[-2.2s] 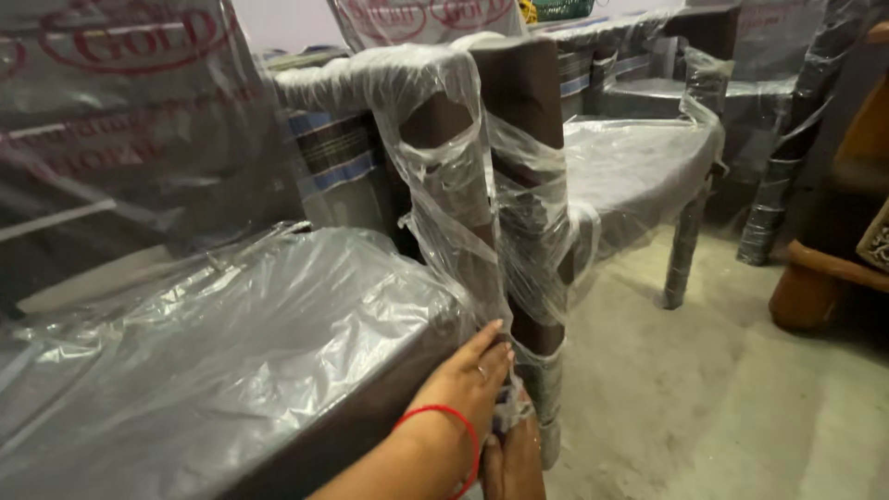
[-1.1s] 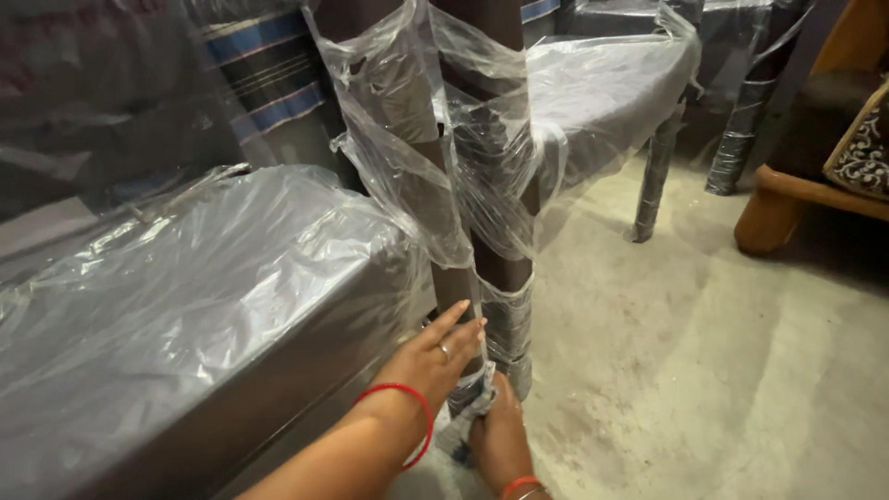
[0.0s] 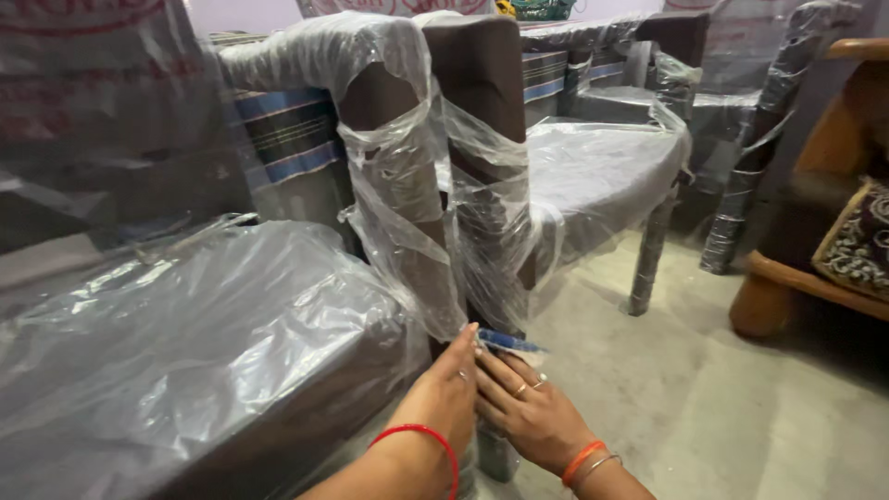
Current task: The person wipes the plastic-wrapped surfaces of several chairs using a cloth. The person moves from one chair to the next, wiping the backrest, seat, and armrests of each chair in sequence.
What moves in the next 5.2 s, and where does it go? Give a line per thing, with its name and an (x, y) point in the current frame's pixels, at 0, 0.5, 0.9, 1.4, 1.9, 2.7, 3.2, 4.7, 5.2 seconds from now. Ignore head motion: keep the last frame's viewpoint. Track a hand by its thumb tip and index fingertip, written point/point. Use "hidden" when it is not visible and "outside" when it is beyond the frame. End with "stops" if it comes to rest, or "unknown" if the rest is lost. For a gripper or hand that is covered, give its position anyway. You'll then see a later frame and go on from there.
blue and white checked cloth: (508, 353) (505, 441) (509, 367) (200, 353) (162, 319) (194, 291) (201, 321) (185, 269) (87, 372)
left hand: (459, 431)/(461, 378) (468, 461)/(476, 406) (383, 440)/(444, 375) (50, 422)/(86, 351) (114, 338)/(114, 299) (98, 341)/(73, 319) (74, 343)/(35, 312) (20, 361)/(7, 331) (19, 373)/(10, 331)
right hand: (500, 414)/(478, 390) (510, 434)/(498, 425) (491, 403)/(456, 401) (157, 422)/(142, 395) (143, 331)/(114, 321) (187, 321)/(172, 300) (197, 355)/(177, 329) (179, 296)/(166, 268) (84, 404)/(66, 363)

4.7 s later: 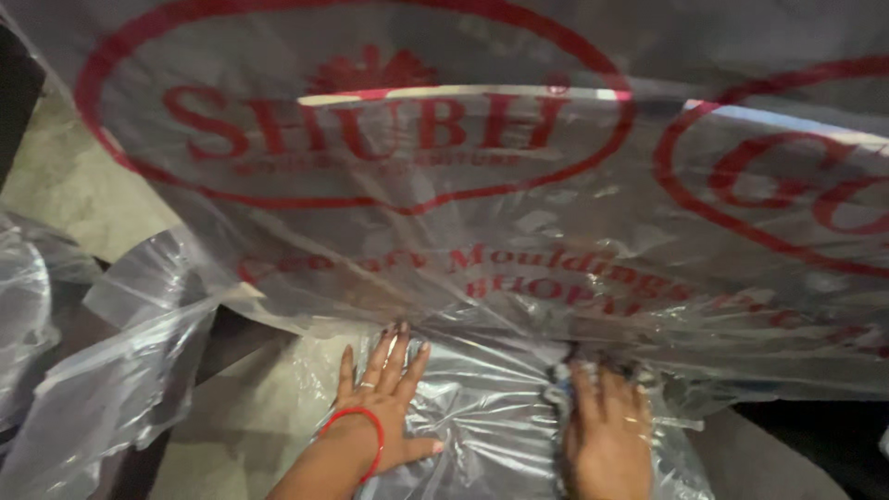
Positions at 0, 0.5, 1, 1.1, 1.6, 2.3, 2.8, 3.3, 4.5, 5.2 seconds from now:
blue and white checked cloth: (597, 382) (466, 439) (488, 470) (379, 499) outside outside outside outside outside hidden
left hand: (439, 453)/(422, 341) (429, 440)/(424, 340) (371, 402)/(352, 353) (339, 417)/(318, 386) (295, 436)/(291, 433) outside/(454, 458) outside/(465, 452) outside/(462, 466) outside unknown
right hand: (573, 412)/(578, 361) (455, 473)/(456, 425) outside/(492, 451) outside/(385, 480) outside/(520, 496) outside outside outside outside unknown

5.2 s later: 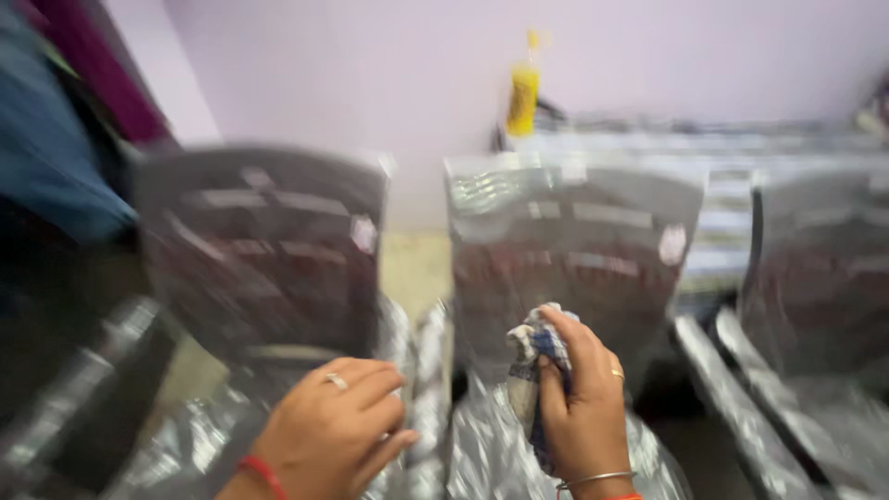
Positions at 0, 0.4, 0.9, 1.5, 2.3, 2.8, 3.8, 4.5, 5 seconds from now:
blue and white checked cloth: (539, 358) (418, 169) (348, 167) (291, 124) (167, 122) (330, 144) (132, 156) (148, 144) (155, 179)
left hand: (410, 437)/(391, 417) (133, 313)/(133, 293) (126, 183)/(134, 154) (137, 157)/(124, 86) (163, 184)/(164, 130) (160, 183)/(161, 130) (88, 197)/(178, 217) (93, 169)/(166, 190) (112, 173)/(135, 183)
right hand: (545, 364)/(547, 319) (407, 221)/(367, 169) (342, 170)/(324, 152) (293, 109)/(307, 103) (154, 119)/(169, 108) (322, 136)/(336, 118) (109, 203)/(93, 170) (143, 183)/(120, 159) (135, 214)/(112, 184)

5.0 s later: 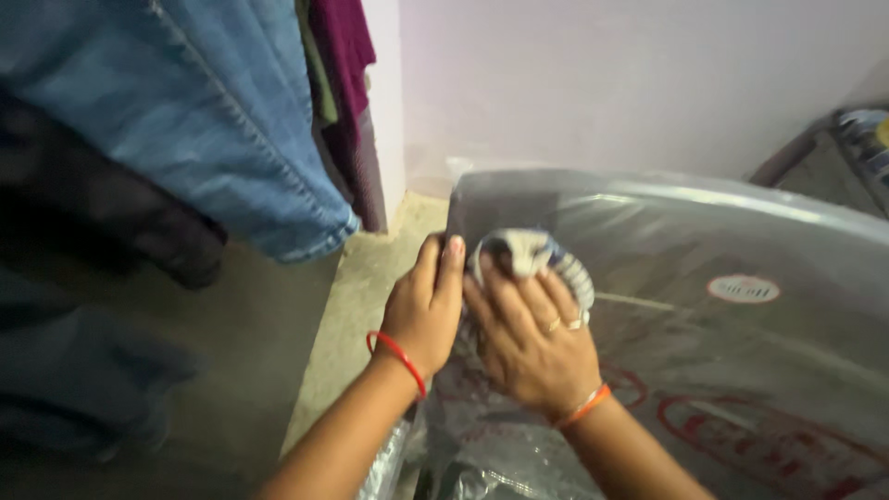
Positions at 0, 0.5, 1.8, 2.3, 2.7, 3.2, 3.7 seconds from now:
blue and white checked cloth: (531, 275) (699, 306) (801, 250) outside (762, 308) (638, 339) (575, 373)
left hand: (455, 246)/(457, 249) (467, 246)/(473, 257) (685, 285)/(639, 184) (662, 300)/(651, 174) (640, 319)/(698, 180) (566, 373)/(601, 313) (529, 407)/(553, 350)
right hand: (486, 324)/(466, 275) (644, 336)/(665, 288) (752, 247)/(784, 197) outside (738, 366)/(722, 315) (624, 391)/(605, 346) (587, 430)/(549, 399)

